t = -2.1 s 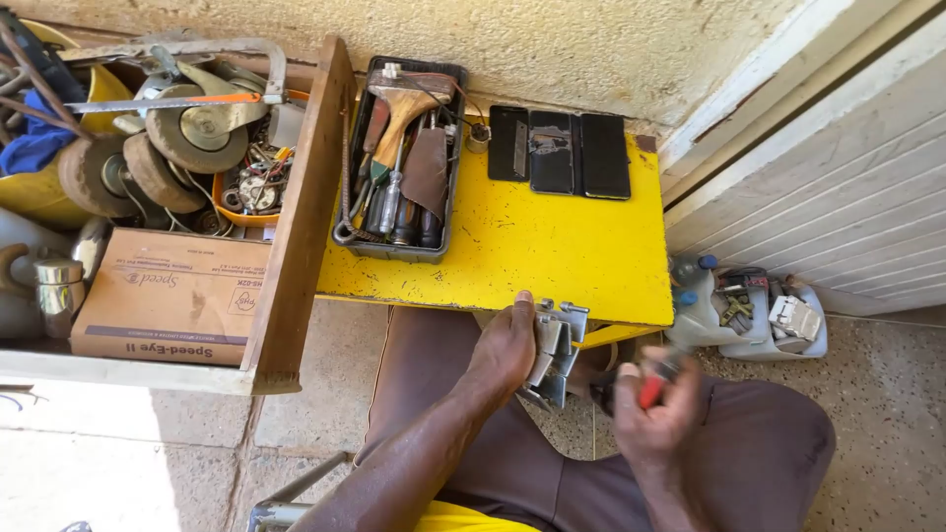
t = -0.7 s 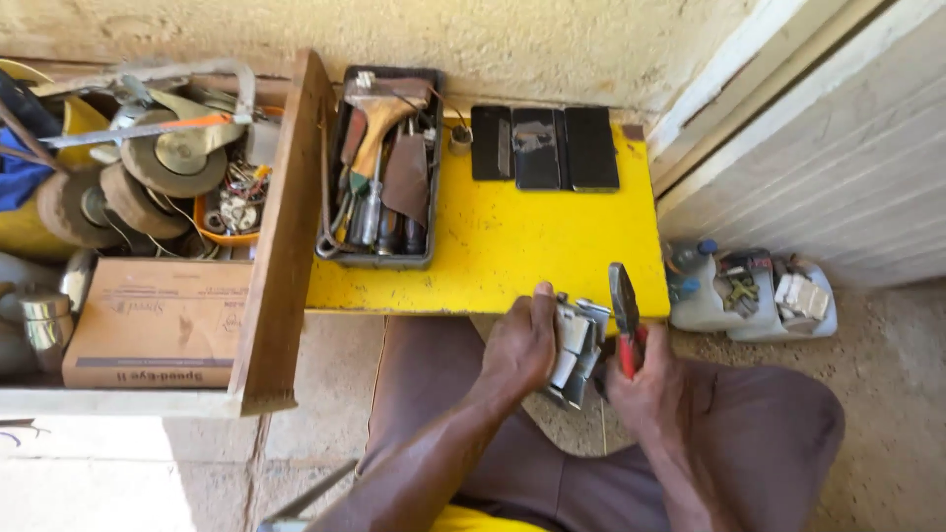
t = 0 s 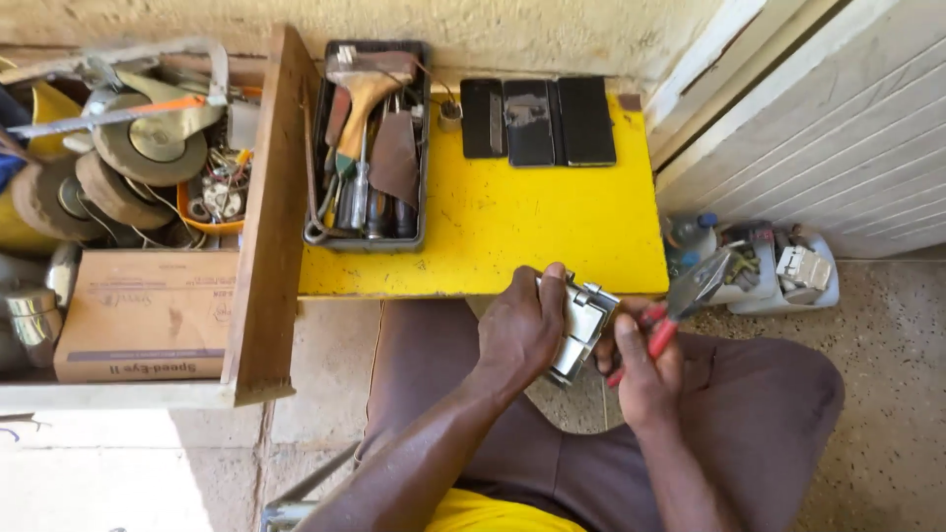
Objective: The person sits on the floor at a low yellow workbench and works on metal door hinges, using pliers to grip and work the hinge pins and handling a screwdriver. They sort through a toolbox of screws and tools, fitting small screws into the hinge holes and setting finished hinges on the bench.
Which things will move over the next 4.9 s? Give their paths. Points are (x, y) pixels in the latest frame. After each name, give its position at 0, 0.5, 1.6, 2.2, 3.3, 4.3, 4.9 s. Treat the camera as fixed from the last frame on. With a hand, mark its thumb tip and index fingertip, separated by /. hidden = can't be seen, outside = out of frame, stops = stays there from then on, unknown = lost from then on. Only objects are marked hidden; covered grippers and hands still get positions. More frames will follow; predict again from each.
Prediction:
hinged metal plate chain: (582, 331) (581, 326) (574, 334) (606, 315) (608, 270) (585, 282) (504, 264)
red-handled pliers: (673, 313) (670, 305) (665, 297) (698, 316) (729, 317) (731, 313) (674, 281)
left hand: (557, 264)/(546, 300) (561, 275)/(542, 280) (558, 298)/(542, 293) (619, 309)/(601, 289) (691, 262)/(689, 240) (678, 270)/(695, 251) (592, 240)/(589, 222)
right hand: (624, 320)/(620, 307) (621, 312)/(620, 299) (611, 307)/(631, 292) (636, 316)/(651, 312) (684, 339)/(711, 342) (682, 323)/(700, 323) (634, 290)/(656, 308)

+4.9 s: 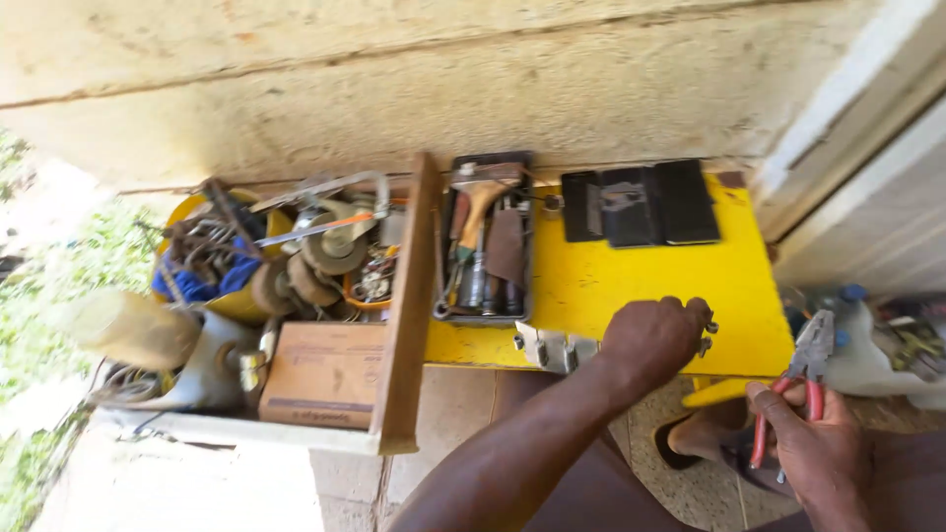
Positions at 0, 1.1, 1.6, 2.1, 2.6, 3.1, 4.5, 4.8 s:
red-handled pliers: (798, 378) (722, 333) stops
hooked ribbed steel bar: (440, 260) (440, 260) (440, 260) (448, 260) (455, 260) (453, 252) (470, 256) (461, 261)
left hand: (695, 330)/(693, 312) (566, 303)/(579, 292) (526, 231)/(542, 226) (474, 230)/(484, 212) (468, 301)/(450, 295) (455, 298)/(457, 282) (360, 291)/(378, 290) (390, 288)/(383, 290)
right hand: (752, 384)/(780, 407) (716, 330)/(729, 332) (733, 325)/(738, 329) (740, 324)/(746, 328) (586, 320)/(586, 310) (486, 317)/(490, 303) (476, 313)/(483, 300) (479, 310)/(488, 295)

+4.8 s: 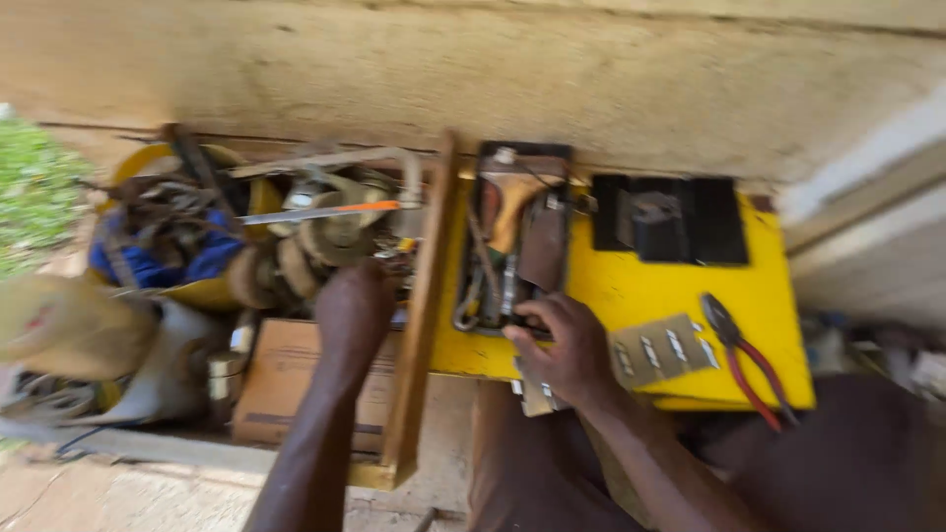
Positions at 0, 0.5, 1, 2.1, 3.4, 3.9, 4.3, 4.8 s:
hooked ribbed steel bar: (479, 263) (476, 282) stops
left hand: (387, 287)/(378, 288) (385, 277)/(376, 279) (389, 276)/(386, 274) (336, 268)/(341, 260) (444, 269)/(456, 254) (433, 240)/(443, 219) (430, 241)/(444, 224) (435, 242)/(450, 228)
right hand: (508, 327)/(517, 309) (636, 386)/(640, 377) (608, 408)/(603, 399) (577, 400)/(574, 390) (560, 357)/(559, 342) (623, 342)/(626, 323) (473, 308)/(484, 293) (487, 295)/(493, 279)

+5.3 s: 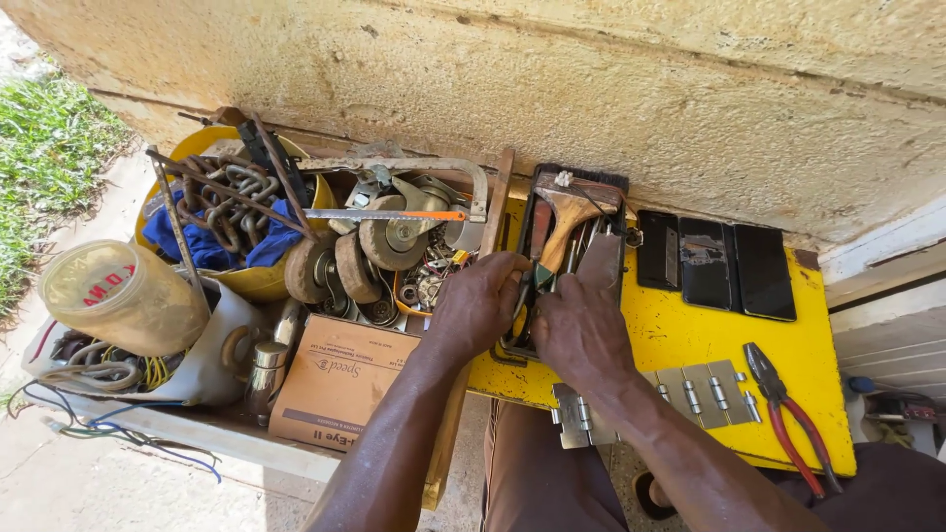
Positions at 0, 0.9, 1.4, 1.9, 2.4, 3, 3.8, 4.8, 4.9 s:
screwdriver with black and red handle: hidden hidden (621, 291) (621, 291) (614, 286) (618, 279) (697, 323) (671, 282) (671, 282)
brown sandpaper piece: (600, 262) (605, 272) (594, 267) (583, 271) (589, 258) (582, 258) (572, 257) (586, 258) (587, 261)
left hand: (516, 272)/(531, 266) (559, 338)/(539, 309) (552, 318)/(568, 290) (555, 311)/(550, 285) (582, 345)/(583, 335) (565, 338)/(569, 323) (559, 312)/(568, 310) (559, 295)/(574, 288) (564, 300)/(577, 290)
right hand: (543, 317)/(542, 313) (593, 319)/(598, 296) (555, 323)/(540, 311) (623, 273)/(619, 263) (605, 266)/(598, 244) (585, 296)/(617, 242) (688, 323)/(691, 326) (612, 278)/(605, 280) (593, 262)/(595, 263)

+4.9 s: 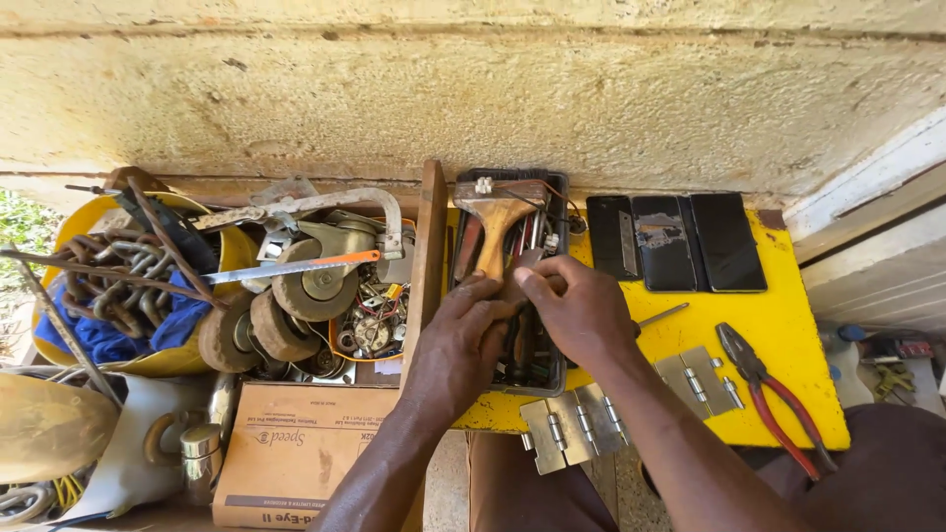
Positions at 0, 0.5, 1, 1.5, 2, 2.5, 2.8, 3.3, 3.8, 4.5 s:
wooden-handled paintbrush: (497, 216) (498, 214) (306, 312) (318, 352) stops
brown sandpaper piece: (519, 276) (498, 294) (498, 294) (498, 294) (521, 266) (543, 239) (544, 236) (548, 232) (541, 234) (541, 239)
hooked ribbed steel bar: hidden hidden hidden hidden (487, 280) hidden hidden hidden hidden (511, 320)
left hand: (503, 321)/(515, 308) (521, 380)/(520, 368) (511, 388)/(521, 381) (527, 398)/(486, 414) (525, 382)/(480, 406) (397, 316)/(441, 343) (391, 309)/(435, 331) (389, 304)/(427, 320) (391, 304)/(430, 316) (386, 302)/(427, 311)
right hand: (524, 276)/(532, 273) (492, 245)/(497, 264) (350, 310)/(351, 287) (452, 316)/(443, 312) (519, 296)/(504, 282) (498, 301)/(468, 286) (514, 306)/(487, 288) (511, 299)/(496, 294) (475, 322)/(469, 287) (515, 303)/(496, 301)

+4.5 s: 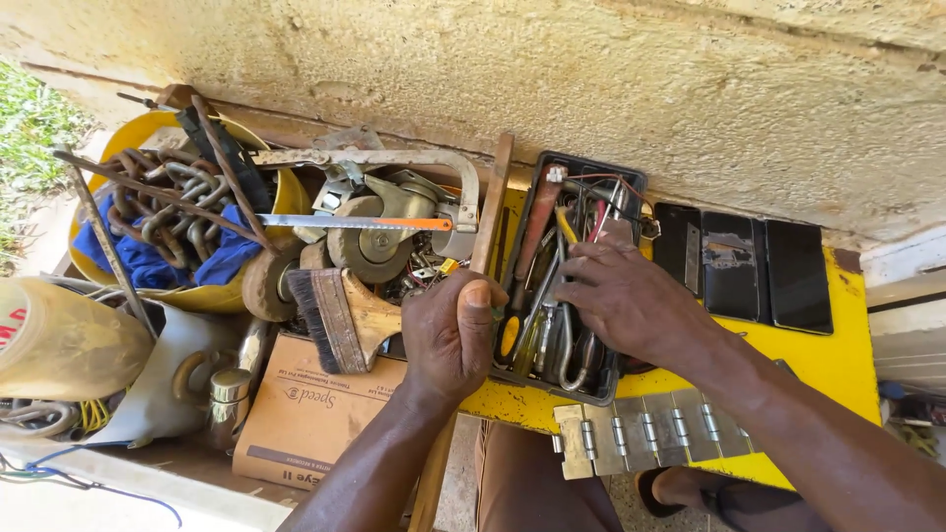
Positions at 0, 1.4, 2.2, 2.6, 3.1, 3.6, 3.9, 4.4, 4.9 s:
long thin silver rod: hidden hidden hidden hidden hidden (786, 372) (889, 436) (941, 500) outside
brown sandpaper piece: (616, 239) (610, 264) stops
hooked ribbed steel bar: (563, 318) (579, 248) (562, 304) stops
left hand: (472, 282)/(507, 298) (476, 283)/(507, 301) (477, 282)/(501, 302) (472, 280)/(501, 303) (479, 285)/(504, 303) (508, 312)/(508, 332) (675, 430)/(681, 406) (746, 520)/(743, 506) (803, 482)/(762, 415)
right hand: (576, 302)/(555, 296) (538, 352)/(501, 354) (541, 355)/(521, 350) (535, 354)/(518, 354) (540, 359)/(513, 358) (904, 399)/outside outside outside outside

